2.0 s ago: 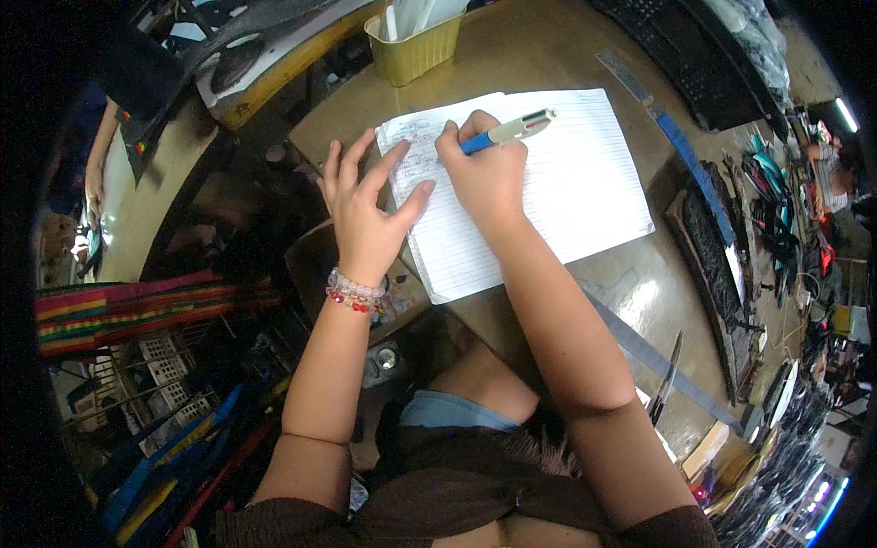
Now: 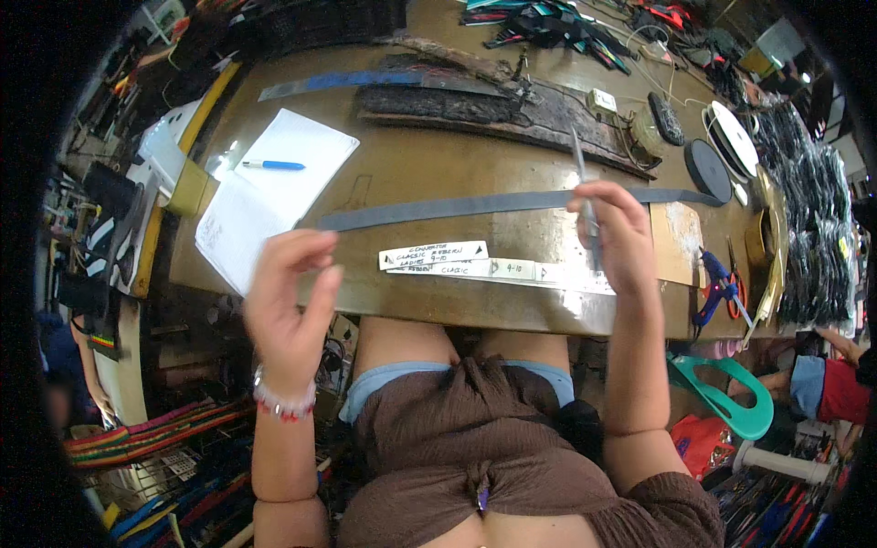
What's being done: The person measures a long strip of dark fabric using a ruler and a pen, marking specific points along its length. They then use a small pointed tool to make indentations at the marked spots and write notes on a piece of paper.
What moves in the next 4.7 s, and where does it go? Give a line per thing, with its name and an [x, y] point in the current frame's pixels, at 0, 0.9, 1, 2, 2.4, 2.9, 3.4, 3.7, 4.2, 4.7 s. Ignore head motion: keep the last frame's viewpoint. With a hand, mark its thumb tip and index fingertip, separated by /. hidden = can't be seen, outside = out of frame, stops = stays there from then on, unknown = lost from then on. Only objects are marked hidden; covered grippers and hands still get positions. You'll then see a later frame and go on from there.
black ballpoint pen: [585, 199] [480, 332] [470, 332] [600, 305] [592, 297] [613, 291] [573, 290] [571, 288] [646, 290] [658, 290]
short white labelled template strip: [433, 255] [435, 260] [436, 262] [413, 224] stops
bunch of long white template strips: [514, 271] [514, 271] [514, 271] [496, 265] [502, 265] [526, 258] [521, 259] [518, 260] [527, 276] [533, 263]
left hand: [327, 271]/[324, 244] [403, 278]/[401, 242] [403, 278]/[402, 243] [410, 280]/[404, 241] [431, 284]/[435, 242] [449, 271]/[451, 233] [447, 265]/[447, 231] [446, 258]/[445, 227] [458, 285]/[463, 253] [460, 270]/[473, 247]
right hand: [590, 201]/[572, 187] [471, 314]/[464, 299] [459, 315]/[452, 298] [590, 284]/[594, 263] [579, 272]/[576, 258] [609, 264]/[598, 249] [554, 277]/[564, 253] [549, 278]/[559, 255] [635, 267]/[643, 252] [655, 267]/[656, 260]

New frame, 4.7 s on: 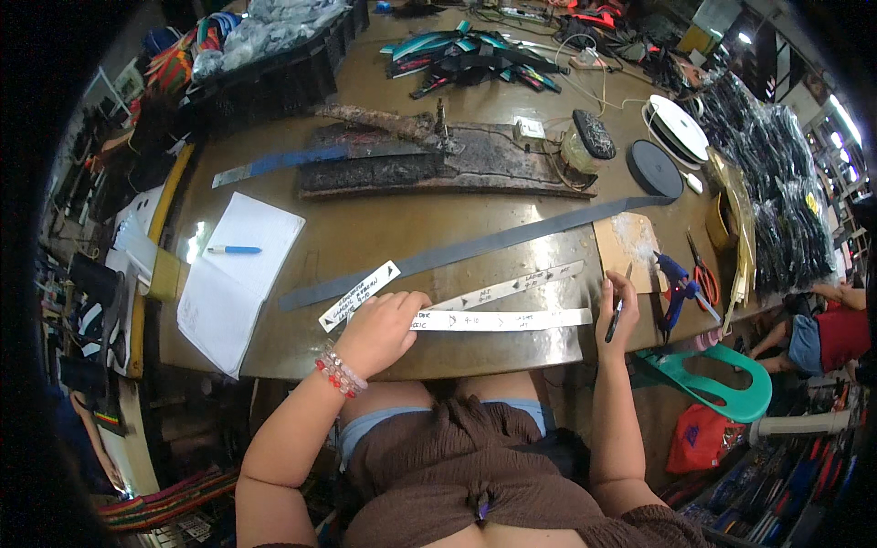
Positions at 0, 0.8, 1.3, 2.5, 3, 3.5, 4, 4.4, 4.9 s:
black ballpoint pen: [618, 304] [536, 139] [389, 315] [392, 309] [396, 345] [404, 389] [400, 359] [438, 358] [459, 351]
short white labelled template strip: [359, 295] [359, 295] [353, 335] [333, 331] [329, 329] stops
bunch of long white template strips: [480, 308] [389, 227] [372, 228] stops
long dark grey fabric strip: [486, 244] [486, 244] [456, 278] [474, 272] [459, 274] stops
left hand: [412, 327]/[420, 304] [339, 271]/[325, 238] [309, 352]/[308, 338] [336, 375]/[320, 343] [290, 344]/[293, 334] [375, 407]/[394, 422] [383, 401]/[405, 428] [391, 416]/[407, 405] [350, 389]/[362, 383]
right hand: [609, 283]/[609, 276] [538, 144]/[526, 126] [380, 337]/[363, 327] [376, 325]/[363, 306] outside [402, 379]/[388, 361] [401, 325]/[392, 303] [409, 357]/[401, 383] [432, 352]/[422, 361]

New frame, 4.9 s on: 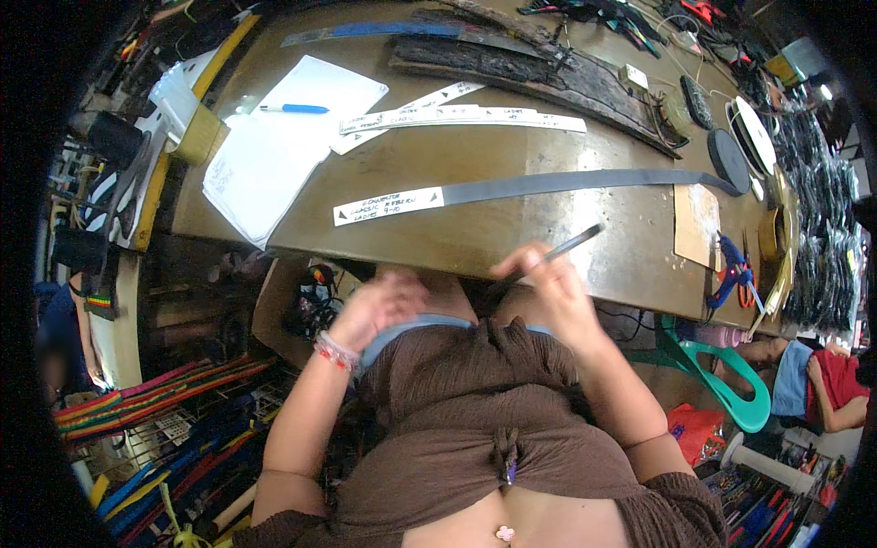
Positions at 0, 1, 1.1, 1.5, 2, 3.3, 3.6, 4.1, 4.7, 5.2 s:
short white labelled template strip: [388, 205] [388, 205] [388, 205] [388, 205] [388, 205] [388, 205] [388, 205] [385, 210] [364, 220] [361, 222]
thin pointed wooden stick: hidden hidden hidden hidden hidden hidden hidden [416, 181] [353, 202] [347, 197]
left hand: [392, 283]/[404, 279] [366, 289]/[364, 273] [367, 289]/[364, 273] [365, 289]/[362, 274] [363, 288]/[359, 272] [143, 141]/[141, 140] [402, 293]/[409, 265] [400, 269]/[375, 228] [420, 270]/[396, 234] [417, 264]/[393, 234]
right hand: [525, 246]/[501, 258] [490, 294]/[488, 287] [487, 291]/[493, 281] [487, 291]/[498, 270] [490, 287]/[501, 229] [496, 270]/[519, 205] [427, 267]/[410, 235] [402, 187]/[391, 185] [354, 214]/[349, 205] [349, 210]/[347, 203]

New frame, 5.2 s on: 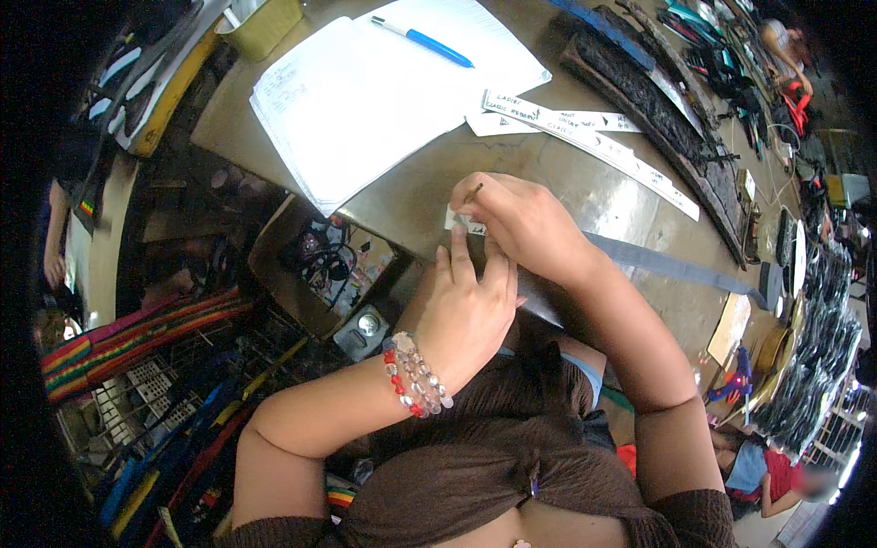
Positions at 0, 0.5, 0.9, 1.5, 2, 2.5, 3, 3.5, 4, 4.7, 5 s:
short white labelled template strip: [463, 222] [463, 222] [454, 225] [510, 227] [515, 228] [514, 228] [512, 227] stops
thin pointed wooden stick: [471, 196] [470, 201] [461, 196] [599, 215] [580, 219] [586, 214] [590, 208] [582, 208] [609, 200] [565, 211] [614, 231]
left hand: [512, 297]/[496, 251] [510, 294]/[495, 250] [514, 307]/[497, 251] [501, 269]/[546, 231] [491, 259]/[537, 227] [490, 260]/[544, 228] [502, 263]/[550, 230] [502, 264]/[548, 230] [503, 265]/[549, 230] [501, 262]/[547, 229] [492, 250]/[531, 217]
right hand: [469, 214]/[468, 204] [466, 221]/[464, 207] [469, 205]/[465, 197] [572, 231]/[576, 223] [567, 235]/[574, 229] [574, 231]/[574, 220] [576, 233]/[579, 222] [570, 233]/[568, 220] [578, 230]/[581, 218] [566, 233]/[565, 217] [612, 238]/[614, 232]

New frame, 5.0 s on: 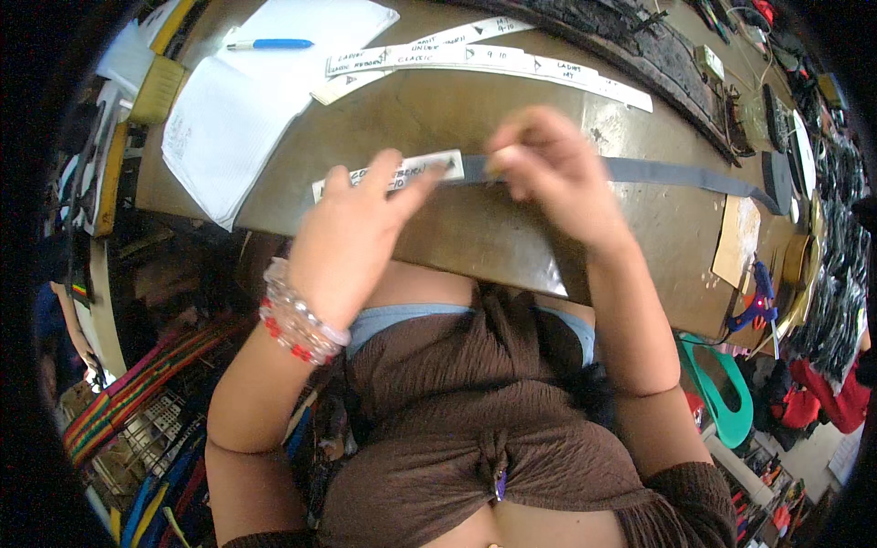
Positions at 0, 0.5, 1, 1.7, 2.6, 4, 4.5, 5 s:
short white labelled template strip: [389, 175] [534, 209] [540, 173] [520, 168] [470, 169] [514, 167] stops
thin pointed wooden stick: [510, 144] [558, 163] [595, 180] [592, 182] [500, 161] [589, 148] [592, 149] [607, 138]
left hand: [381, 211]/[413, 162] [470, 233]/[475, 205] [537, 264]/[535, 203] [524, 254]/[501, 190] [534, 258]/[507, 199] [501, 214]/[548, 171] [494, 210]/[547, 169] [503, 206]/[567, 170]
right hand: [508, 154]/[512, 145] [687, 210]/[674, 186] [558, 199]/[558, 155] [572, 188]/[564, 154] [485, 177]/[479, 160] [580, 166]/[581, 157] [582, 163]/[583, 150] [592, 157]/[595, 148]

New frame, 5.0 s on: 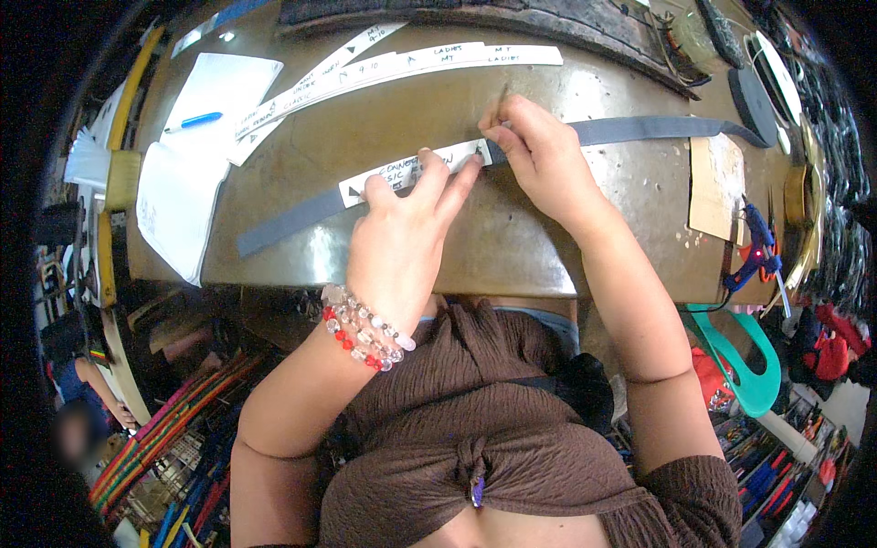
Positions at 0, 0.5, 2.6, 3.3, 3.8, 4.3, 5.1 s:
short white labelled template strip: [415, 170] [412, 171] [357, 99] stops
long dark grey fabric strip: [582, 133] [582, 133] outside outside [696, 114] stops
thin pointed wooden stick: [497, 110] [489, 107] [547, 212] stops
left hand: [412, 213]/[470, 158] [419, 212]/[465, 155] outside outside [554, 40]/[571, 22] outside outside
right hand: [492, 135]/[493, 125] [489, 139]/[487, 125] outside outside outside outside outside

